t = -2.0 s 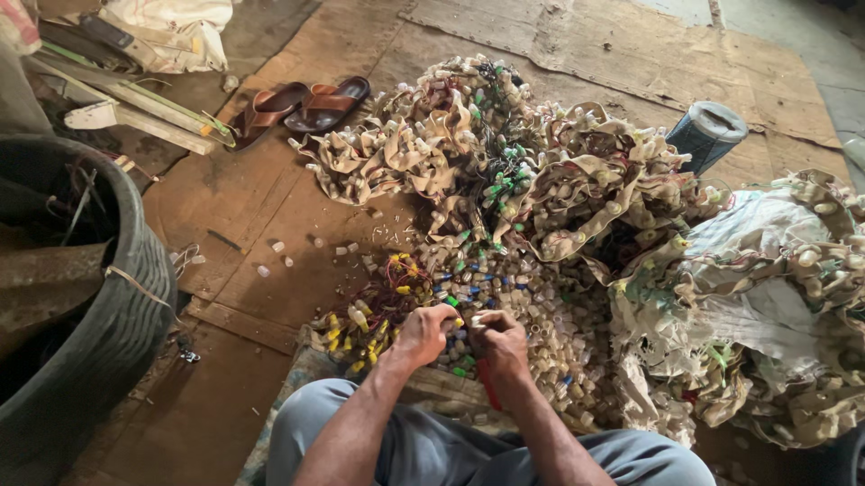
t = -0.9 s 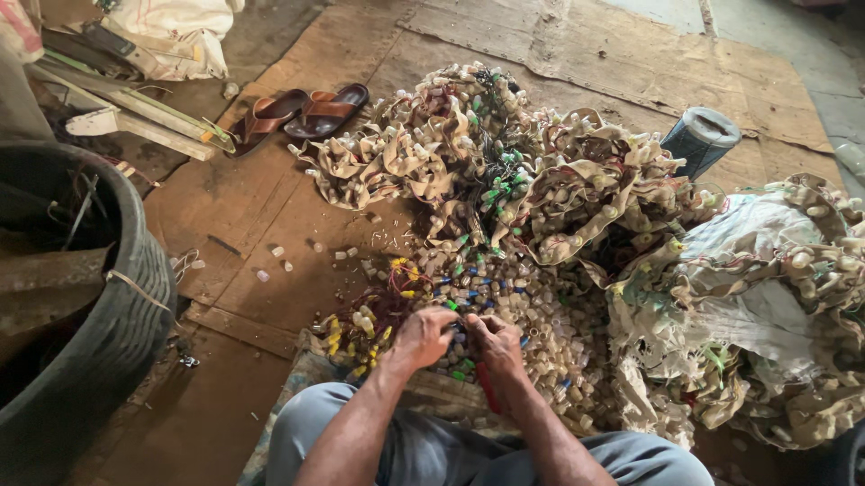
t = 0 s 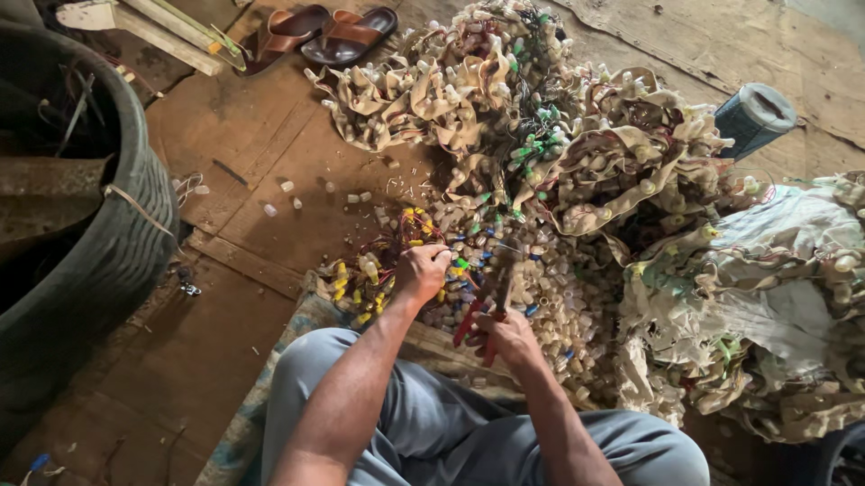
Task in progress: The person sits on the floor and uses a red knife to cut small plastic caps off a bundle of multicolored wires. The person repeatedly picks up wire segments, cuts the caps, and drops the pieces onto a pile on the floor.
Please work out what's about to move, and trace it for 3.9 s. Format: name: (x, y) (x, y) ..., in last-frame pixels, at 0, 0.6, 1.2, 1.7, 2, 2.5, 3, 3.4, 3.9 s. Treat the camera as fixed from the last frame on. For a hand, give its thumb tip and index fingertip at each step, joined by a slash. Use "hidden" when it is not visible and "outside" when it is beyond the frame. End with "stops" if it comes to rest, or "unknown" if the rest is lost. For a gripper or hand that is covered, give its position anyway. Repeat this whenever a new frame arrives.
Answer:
red-handled cutters: (489, 308) (471, 308) (468, 307) (470, 290) (496, 293) (479, 334) (483, 355) (478, 338) (480, 342)
left hand: (448, 252)/(448, 250) (445, 245)/(444, 246) (445, 254)/(442, 261) (448, 257)/(449, 254) (452, 253)/(445, 255) (385, 268)/(361, 267) (475, 286)/(470, 258) (458, 291)/(462, 289) (451, 291)/(459, 287)
right hand: (480, 314)/(476, 316) (462, 346)/(464, 324) (464, 346)/(464, 328) (462, 309)/(467, 324) (487, 301)/(488, 318) (480, 317)/(481, 327) (463, 299)/(466, 273) (482, 279)/(478, 294) (489, 286)/(483, 281)

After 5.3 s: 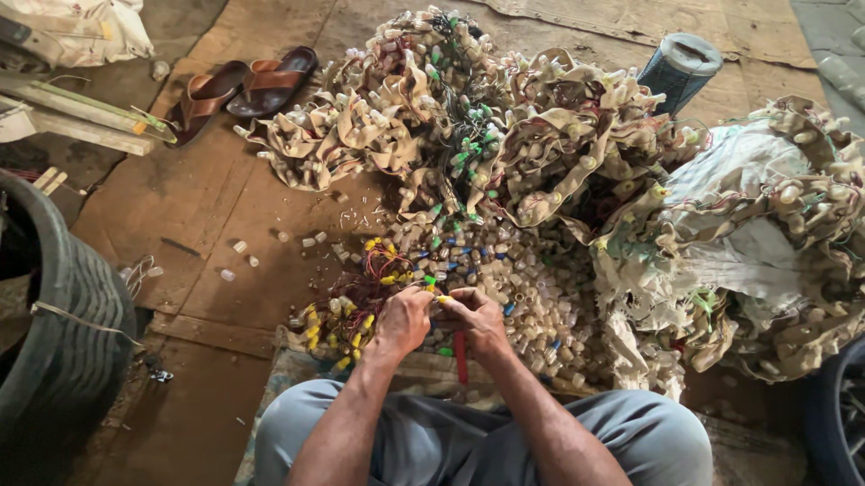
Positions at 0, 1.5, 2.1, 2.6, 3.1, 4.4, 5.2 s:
red-handled cutters: (459, 354) (458, 349) (448, 325) (446, 327) (450, 327) (466, 341) (466, 352)
left hand: (423, 304)/(428, 303) (423, 286)/(423, 278) (411, 274)/(410, 271) (415, 280)/(417, 275) (412, 276)/(413, 271) (385, 267)/(382, 257) (429, 308)/(432, 308)
right hand: (450, 301)/(449, 296) (458, 339)/(467, 350) (454, 366)/(447, 343) (452, 363)/(446, 344) (437, 327)/(445, 345) (463, 298)/(468, 288) (456, 300)/(455, 294)

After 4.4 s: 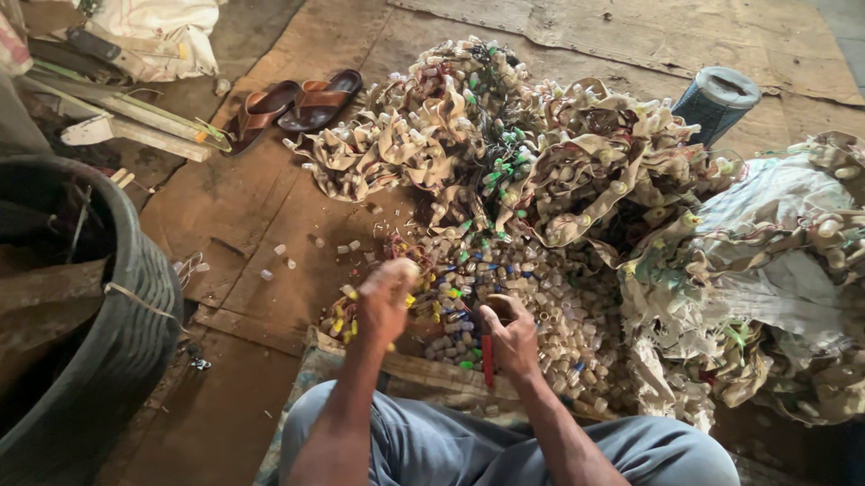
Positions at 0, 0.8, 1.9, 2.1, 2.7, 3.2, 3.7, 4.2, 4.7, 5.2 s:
red-handled cutters: (487, 351) (486, 362) (489, 369) (487, 364) (486, 360) (483, 328) (493, 322) (465, 332) (466, 327) (502, 335)
left hand: (411, 274)/(408, 264) (451, 316)/(454, 317) (451, 319)/(463, 309) (455, 322)/(460, 311) (455, 309)/(456, 308) (443, 292)/(442, 292) (431, 281)/(430, 278) (431, 281)/(432, 280) (433, 287)/(434, 282) (434, 281)/(432, 270)
right hand: (485, 308)/(490, 299) (478, 310)/(477, 304) (469, 314)/(466, 307) (469, 316)/(466, 311) (484, 306)/(485, 299) (476, 341)/(486, 348) (473, 343)/(481, 333) (470, 367)/(462, 350) (470, 350)/(480, 343) (488, 315)/(490, 336)

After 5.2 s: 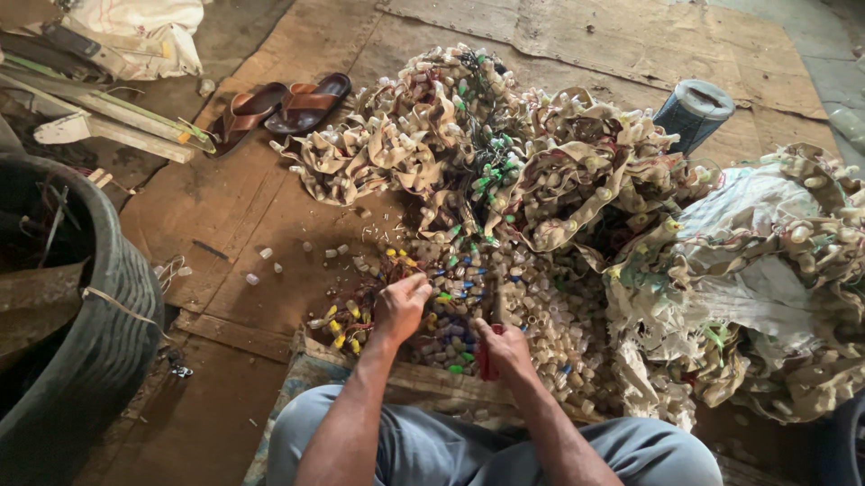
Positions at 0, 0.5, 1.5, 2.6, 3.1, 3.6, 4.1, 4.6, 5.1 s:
red-handled cutters: (492, 337) (478, 347) (475, 357) stops
wire bundle with yellow sockets: (366, 308) (372, 310) (382, 294) (440, 323) (437, 309) (400, 304) (400, 314) stops
left hand: (426, 284)/(423, 273) (453, 312)/(451, 309) (385, 262)/(364, 252) (433, 279)/(461, 249) (408, 289)/(427, 271) (471, 320)/(478, 289) (436, 286)/(442, 281) (462, 310)/(462, 300) (462, 309)/(462, 302)
right hand: (478, 318)/(480, 339) (473, 336)/(475, 347) (471, 337)/(481, 331) (475, 314)/(475, 282) (521, 285)/(490, 289) (486, 296)/(480, 295) (482, 307)/(470, 301) (482, 299)/(475, 308) (481, 309)/(478, 298)

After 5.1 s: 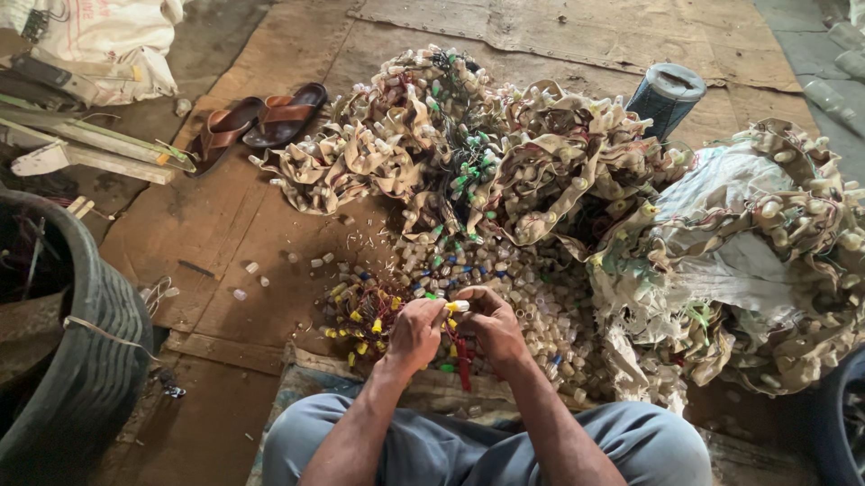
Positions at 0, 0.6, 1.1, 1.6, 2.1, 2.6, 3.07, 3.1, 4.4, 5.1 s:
red-handled cutters: (464, 362) (475, 357) (464, 362) (473, 355) (473, 325) (458, 333) (449, 337) (448, 337) (479, 353) (483, 372)
wire bundle with yellow sockets: (378, 321) (378, 322) (375, 322) (375, 323) (375, 326) (376, 326) (360, 338) (359, 338) (368, 321) (367, 318)
left hand: (445, 311)/(445, 305) (445, 310)/(443, 303) (449, 314)/(446, 301) (449, 309)/(450, 297) (436, 299)/(437, 291) (402, 278)/(400, 272) (409, 286)/(408, 280) (409, 286)/(408, 280) (416, 304)/(418, 309) (452, 320)/(447, 314)
right hand: (463, 310)/(460, 299) (483, 307)/(478, 295) (466, 307)/(462, 301) (481, 314)/(482, 309) (477, 334)/(477, 341) (472, 370)/(458, 353) (462, 375)/(450, 358) (461, 374)/(450, 358) (474, 324)/(482, 307) (466, 299)/(460, 323)

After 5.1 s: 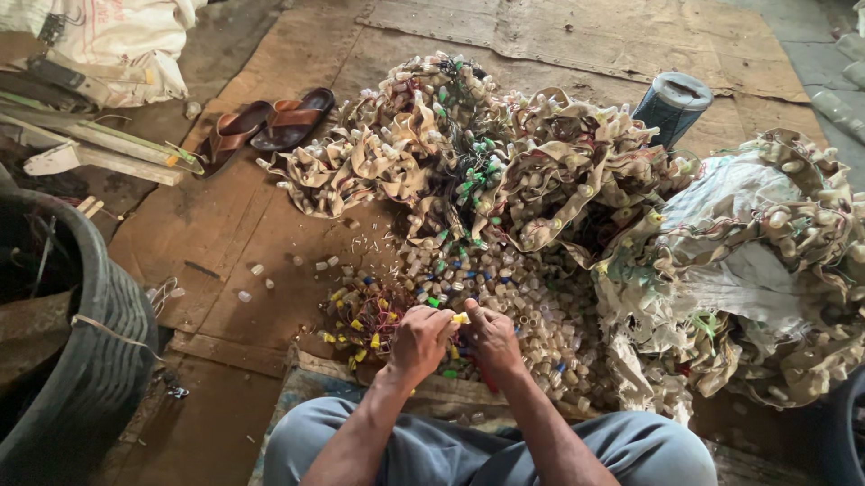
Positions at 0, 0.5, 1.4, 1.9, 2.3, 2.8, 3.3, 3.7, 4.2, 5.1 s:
red-handled cutters: (487, 377) (480, 363) (480, 365) (482, 361) (481, 362) (480, 350) (464, 315) (447, 330) (443, 328) (471, 321)
left hand: (456, 324)/(450, 318) (448, 317)/(444, 315) (450, 319)/(445, 320) (450, 317)/(448, 315) (435, 315)/(428, 290) (437, 305)/(437, 301) (409, 285)/(404, 285) (402, 283)/(404, 283) (406, 287)/(404, 287) (411, 282)/(414, 277)
right hand: (470, 303)/(463, 327) (469, 316)/(463, 303) (476, 318)/(472, 301) (485, 309)/(489, 291) (483, 300)/(474, 300) (477, 333)/(486, 329) (462, 335)/(464, 346) (449, 353)/(448, 351) (440, 346)/(446, 360) (458, 326)/(456, 340)

